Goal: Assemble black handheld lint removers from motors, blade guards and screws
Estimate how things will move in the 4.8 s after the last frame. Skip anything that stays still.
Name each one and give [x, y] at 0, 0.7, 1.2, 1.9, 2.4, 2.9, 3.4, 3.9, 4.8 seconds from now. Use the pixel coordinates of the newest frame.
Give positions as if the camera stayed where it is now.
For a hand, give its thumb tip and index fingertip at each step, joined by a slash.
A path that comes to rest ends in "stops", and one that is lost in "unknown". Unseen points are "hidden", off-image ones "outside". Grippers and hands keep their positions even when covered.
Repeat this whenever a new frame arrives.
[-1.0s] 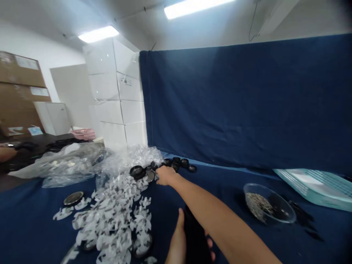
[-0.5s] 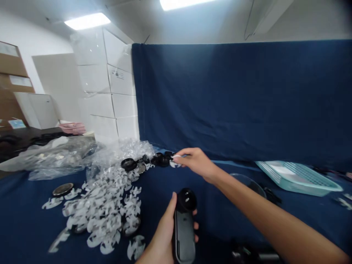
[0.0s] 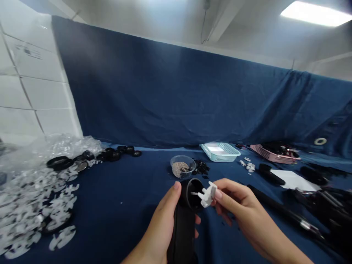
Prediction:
black lint remover body: [184, 222] [192, 216] [190, 216] [181, 221] [170, 223] [136, 224] [122, 224] [136, 225] [169, 227]
white plastic blade rotor: [208, 195] [213, 211] [207, 201] [196, 200] [180, 204] [150, 195] hidden hidden hidden
black-rimmed metal mesh guard: [59, 163] [59, 163] [59, 163] [59, 163] [59, 163] [59, 163] [59, 163] [48, 168] [180, 197]
left hand: [181, 183]/[196, 201] [194, 191]/[193, 186] [186, 187]/[191, 191] [175, 189]/[188, 202] [166, 191]/[173, 192] [130, 189]/[145, 196] [119, 192]/[136, 201] unknown
right hand: [212, 190]/[207, 198] [219, 202]/[214, 211] [218, 201]/[212, 198] [211, 207]/[198, 200] [188, 208]/[186, 194] [165, 179]/[165, 176] [58, 181]/[66, 174] [39, 170]/[45, 161] [182, 217]/[181, 180]

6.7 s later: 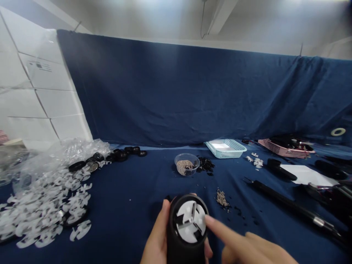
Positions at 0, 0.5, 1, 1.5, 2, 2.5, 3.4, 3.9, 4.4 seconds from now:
black lint remover body: [186, 246] [185, 240] [184, 239] [179, 207] [179, 210] [173, 203] [188, 220] [204, 214] [202, 213]
white plastic blade rotor: [191, 221] [192, 213] hidden hidden hidden hidden hidden hidden hidden
black-rimmed metal mesh guard: hidden hidden [197, 222] [192, 205] [191, 209] [187, 201] hidden hidden hidden
left hand: [173, 198]/[202, 201] [185, 209]/[197, 203] [185, 204]/[195, 208] [173, 197]/[173, 190] [172, 203]/[170, 195] [167, 197]/[168, 188] [193, 228]/[176, 191] unknown

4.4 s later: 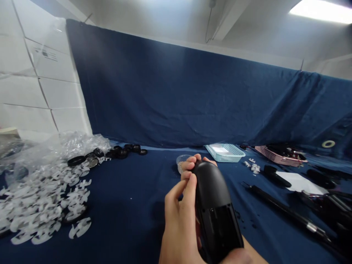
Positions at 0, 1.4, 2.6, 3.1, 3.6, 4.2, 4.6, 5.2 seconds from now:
black electric screwdriver: [293, 216] hidden [286, 203] [284, 245] [249, 215] [263, 226] stops
open black housing with wired motor: [168, 206] [168, 206] [168, 206] [168, 206] [179, 212] [181, 217] [180, 208] [183, 211]
right hand: [203, 157]/[197, 161] [171, 186]/[167, 171] [296, 215]/[299, 208] outside/[301, 246] [226, 211]/[218, 195] [192, 217]/[185, 201] [191, 213]/[186, 192] [185, 207]/[180, 193]

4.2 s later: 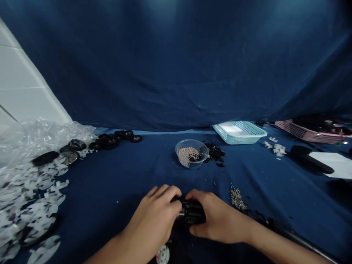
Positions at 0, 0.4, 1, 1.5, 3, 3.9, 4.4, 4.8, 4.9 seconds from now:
left hand: [173, 207]/[180, 216] [160, 234]/[176, 230] [164, 247]/[177, 238] [164, 247]/[175, 236] [162, 221]/[168, 216] [162, 225]/[173, 228] [161, 220]/[173, 224] stops
right hand: [196, 234]/[185, 208] [194, 237]/[185, 199] [181, 243]/[175, 210] [180, 236]/[170, 213] [183, 223]/[178, 206] [181, 233]/[175, 209] [179, 233]/[172, 209] [181, 234]/[175, 209] [181, 234]/[175, 208]

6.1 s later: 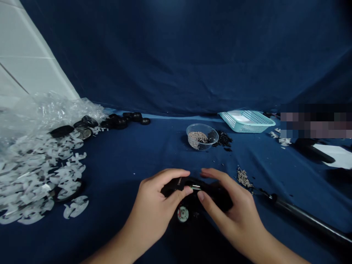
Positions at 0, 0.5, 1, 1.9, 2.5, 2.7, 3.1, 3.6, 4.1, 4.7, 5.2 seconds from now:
open black housing with wired motor: [195, 188] [192, 185] [192, 188] [196, 190] [201, 196] [200, 195] [196, 192] [195, 191] [195, 192] [198, 193] [199, 194]
left hand: [188, 186]/[191, 174] [186, 185]/[188, 173] [189, 186]/[190, 177] [192, 188]/[195, 179] [195, 198]/[200, 182] [195, 196]/[199, 184] [194, 192]/[196, 183] [192, 189]/[192, 179] [191, 191]/[191, 181] [191, 196]/[195, 184] [194, 193]/[198, 183]
right hand: [203, 194]/[202, 175] [199, 184]/[199, 186] [201, 189]/[201, 181] [209, 194]/[204, 187] [214, 203]/[208, 204] [213, 202]/[207, 202] [210, 200]/[203, 201] [206, 195]/[199, 195] [209, 193]/[205, 192] [212, 195]/[208, 191] [212, 197]/[205, 196]

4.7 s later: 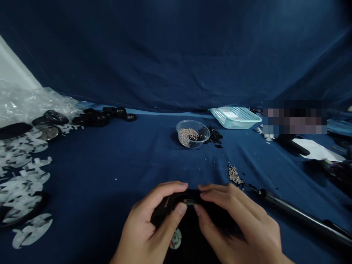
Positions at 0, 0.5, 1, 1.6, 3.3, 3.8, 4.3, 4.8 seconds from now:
open black housing with wired motor: [190, 202] [192, 203] [192, 206] [196, 211] hidden hidden [195, 213] [192, 211]
left hand: [182, 205]/[187, 190] [186, 202]/[190, 190] [186, 205]/[191, 192] [192, 211]/[196, 195] unknown
right hand: [206, 204]/[202, 201] [206, 206]/[198, 207] [208, 209]/[200, 211] [214, 211]/[204, 212] unknown

